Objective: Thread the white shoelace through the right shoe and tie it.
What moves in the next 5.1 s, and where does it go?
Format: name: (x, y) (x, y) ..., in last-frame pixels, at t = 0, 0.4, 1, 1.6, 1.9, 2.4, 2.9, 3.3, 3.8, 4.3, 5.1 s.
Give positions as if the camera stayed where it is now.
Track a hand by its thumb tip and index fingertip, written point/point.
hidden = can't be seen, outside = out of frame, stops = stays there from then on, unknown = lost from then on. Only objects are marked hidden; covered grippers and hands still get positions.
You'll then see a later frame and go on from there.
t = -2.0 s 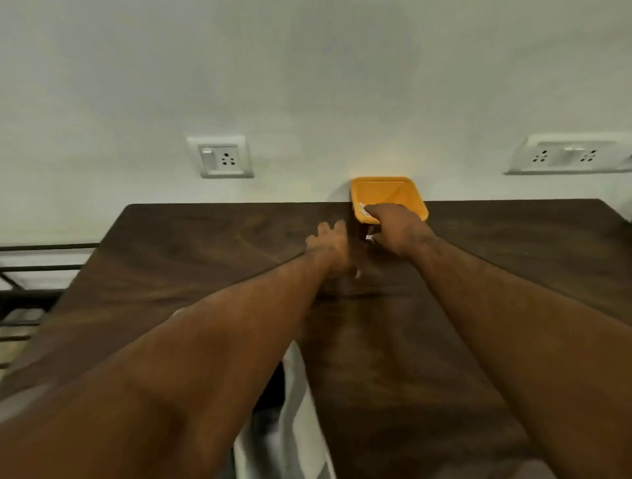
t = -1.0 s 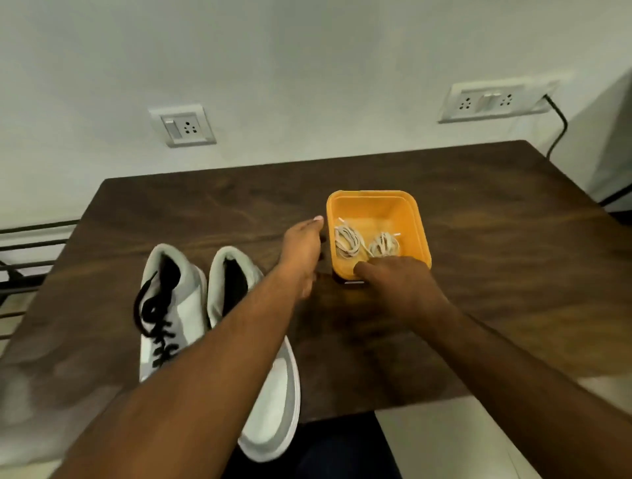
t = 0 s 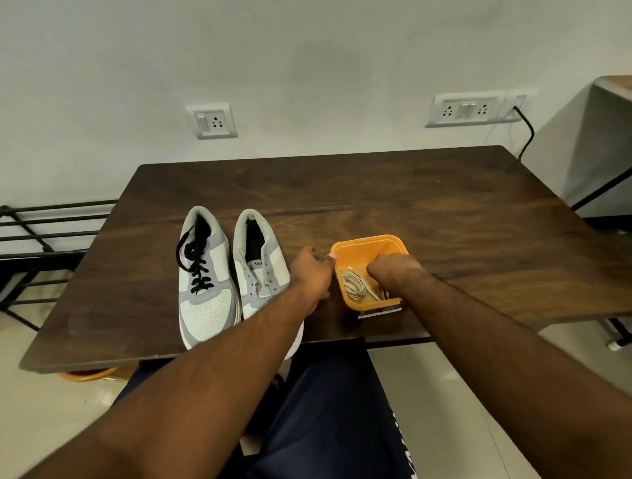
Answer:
orange plastic container: (369, 274) (384, 272) stops
white shoelace: (383, 290) (289, 260) (261, 285) (261, 285) (233, 290) (267, 304) (258, 295) (192, 320) (189, 323) (183, 323) (258, 286)
white and grey sneaker without black lace: (262, 272) (262, 272) (262, 272) (262, 272) (262, 272) (262, 272) (262, 272) (265, 279) (269, 290) (272, 292) (271, 296)
left hand: (331, 252)/(311, 243) (257, 259)/(274, 263) (133, 310)/(148, 305) (220, 288)/(222, 300) (144, 286)/(144, 301) (243, 323)/(245, 327) (242, 296)/(247, 286) (268, 299)/(270, 285) (267, 318)/(274, 296) (272, 303)/(277, 297) (210, 244)/(220, 240)
right hand: (381, 282)/(376, 276) (285, 258)/(276, 248) (313, 269)/(313, 261) (273, 275)/(267, 282) (272, 294)/(281, 290) (263, 284)/(263, 273) (291, 263)/(293, 257) (287, 291)/(284, 288) (291, 299)/(285, 303) (289, 309)/(288, 300) (282, 310)/(289, 299)

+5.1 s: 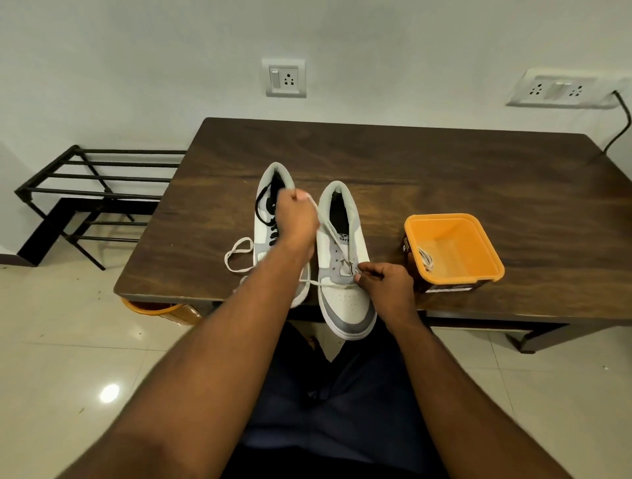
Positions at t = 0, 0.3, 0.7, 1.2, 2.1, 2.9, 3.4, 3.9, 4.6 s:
white shoelace: (334, 247) (332, 217) (341, 241) (343, 251) (340, 236) (307, 253) (331, 272) (333, 267) (334, 264)
left hand: (297, 200)/(307, 197) (271, 126)/(279, 112) (340, 214)/(324, 222) (341, 217)/(329, 218) (315, 168)/(315, 160) (224, 191)/(229, 185) (315, 268)/(303, 220) (331, 266)/(330, 250) (332, 274)/(332, 261)
right hand: (357, 273)/(361, 263) (357, 274)/(360, 265) (346, 265)/(351, 274) (345, 266)/(353, 273) (346, 263)/(353, 271) (349, 267)/(352, 270) (332, 277)/(331, 278) (335, 277)/(333, 260) (329, 264)/(330, 274)

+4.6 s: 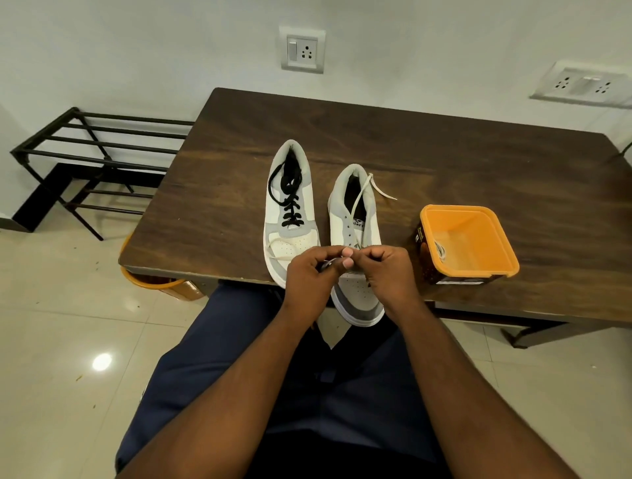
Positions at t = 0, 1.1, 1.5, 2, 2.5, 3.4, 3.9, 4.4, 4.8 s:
white shoelace: (349, 249) (351, 244) (352, 245) (351, 237) (357, 221) (360, 195) (354, 204) (348, 214) (351, 208)
left hand: (348, 259)/(349, 246) (342, 250)/(344, 251) (346, 255)/(352, 193) (346, 225)/(344, 219) (336, 233)/(343, 228) (340, 232)/(344, 235) (336, 235)/(343, 241) (383, 270)/(331, 227) (378, 270)/(331, 229)
right hand: (346, 249)/(346, 259) (353, 250)/(350, 252) (364, 255)/(353, 248) (353, 255)/(347, 256) (386, 159)/(381, 151) (357, 245)/(351, 237) (366, 142)/(361, 146) (356, 230)/(361, 213) (363, 209)/(365, 200)

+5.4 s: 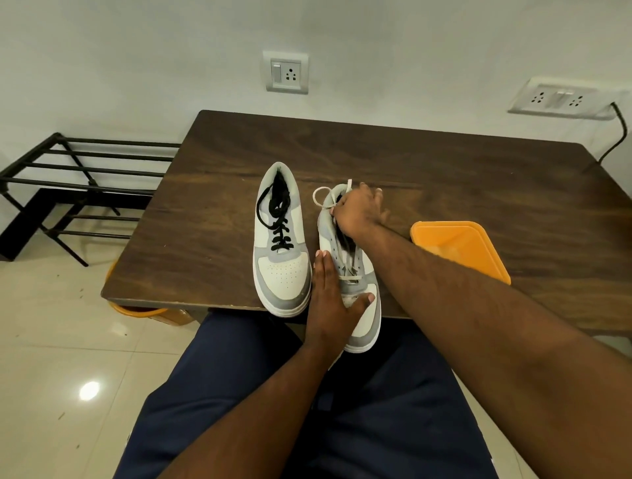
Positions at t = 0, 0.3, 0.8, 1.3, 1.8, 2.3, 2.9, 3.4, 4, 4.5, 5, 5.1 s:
white shoelace: (336, 222) (355, 210) (370, 259) (373, 263) (360, 270) (351, 284) (349, 272) (351, 266) (356, 266) (355, 263) (361, 269) (371, 258)
left hand: (371, 293)/(322, 250) (368, 288)/(324, 252) (371, 278)/(368, 268) (364, 288)/(365, 282) (311, 270)/(294, 234) (332, 287)/(334, 276) (339, 265)/(340, 268) (341, 260)/(348, 263) (349, 262)/(347, 262) (352, 263)/(348, 264) (355, 280)/(342, 268) (358, 287)/(337, 268)
right hand: (336, 203)/(341, 197) (357, 166)/(360, 177) (380, 228)/(378, 233) (380, 243)/(370, 241) (385, 252)/(388, 242) (368, 278)/(373, 269) (375, 262)/(373, 262) (361, 267)/(359, 268) (366, 271)/(362, 268) (366, 272)/(363, 268) (374, 264)/(369, 265) (393, 244)/(386, 244)

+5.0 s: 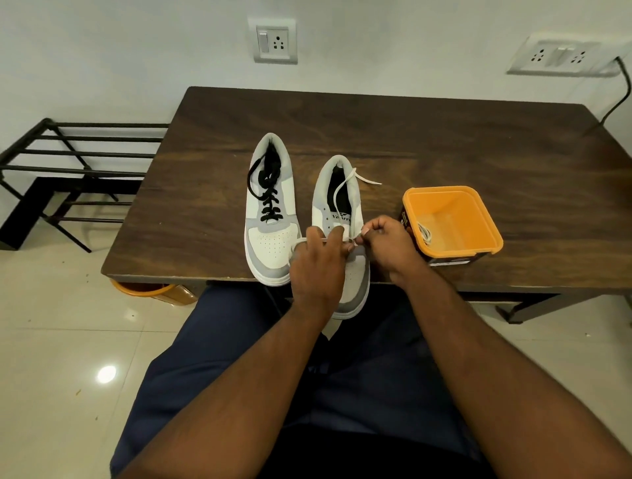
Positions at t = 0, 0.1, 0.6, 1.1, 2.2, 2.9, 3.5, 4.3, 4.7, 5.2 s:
white shoelace: (354, 237) (363, 225) (361, 201) (348, 236) (355, 229) (365, 228) (363, 228) (340, 171) (341, 205) (351, 242)
left hand: (347, 247)/(335, 236) (352, 255)/(330, 237) (352, 250)/(332, 231) (349, 249)/(334, 233) (350, 250)/(332, 234) (351, 251)/(334, 234) (349, 248)/(330, 236) (338, 241)/(309, 218) (343, 239)/(307, 216) (336, 233)/(350, 224)
right hand: (367, 231)/(361, 232) (385, 210)/(377, 210) (398, 167)/(394, 156) (357, 240)/(350, 240) (353, 231)/(352, 236) (387, 211)/(382, 209) (360, 228)/(359, 236) (329, 211)/(328, 209) (332, 174)/(330, 155) (362, 236)/(355, 229)

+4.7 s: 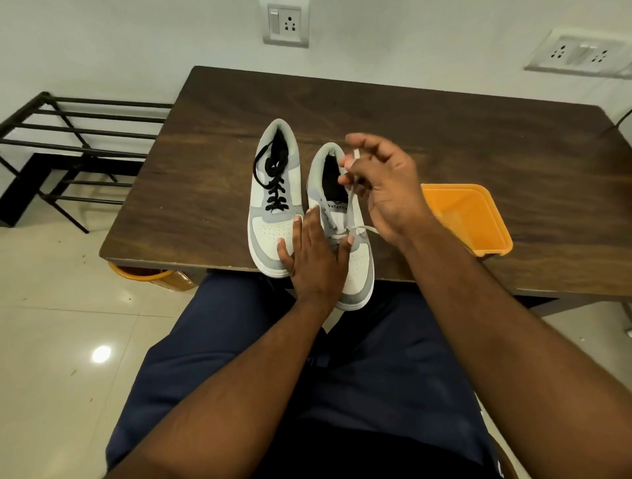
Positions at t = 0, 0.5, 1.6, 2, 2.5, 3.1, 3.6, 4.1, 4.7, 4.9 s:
white shoelace: (352, 198) (359, 236) (340, 241) (335, 240) (349, 231) (333, 227) (332, 230) (279, 222) (322, 225) (332, 233)
left hand: (350, 233)/(314, 208) (345, 227)/(359, 218) (325, 242)/(331, 240) (323, 230)/(326, 226) (318, 206)/(313, 220) (325, 213)/(325, 225) (323, 233)/(325, 229) (154, 196)/(163, 189) (287, 206)/(289, 208) (238, 194)/(225, 186)
right hand: (344, 165)/(344, 145) (373, 232)/(365, 223) (344, 246)/(344, 236) (335, 245)/(337, 237) (357, 224)/(356, 218) (339, 224)/(333, 226) (332, 228)/(326, 230) (337, 226)/(331, 225) (326, 251)/(350, 218) (325, 251)/(349, 218)

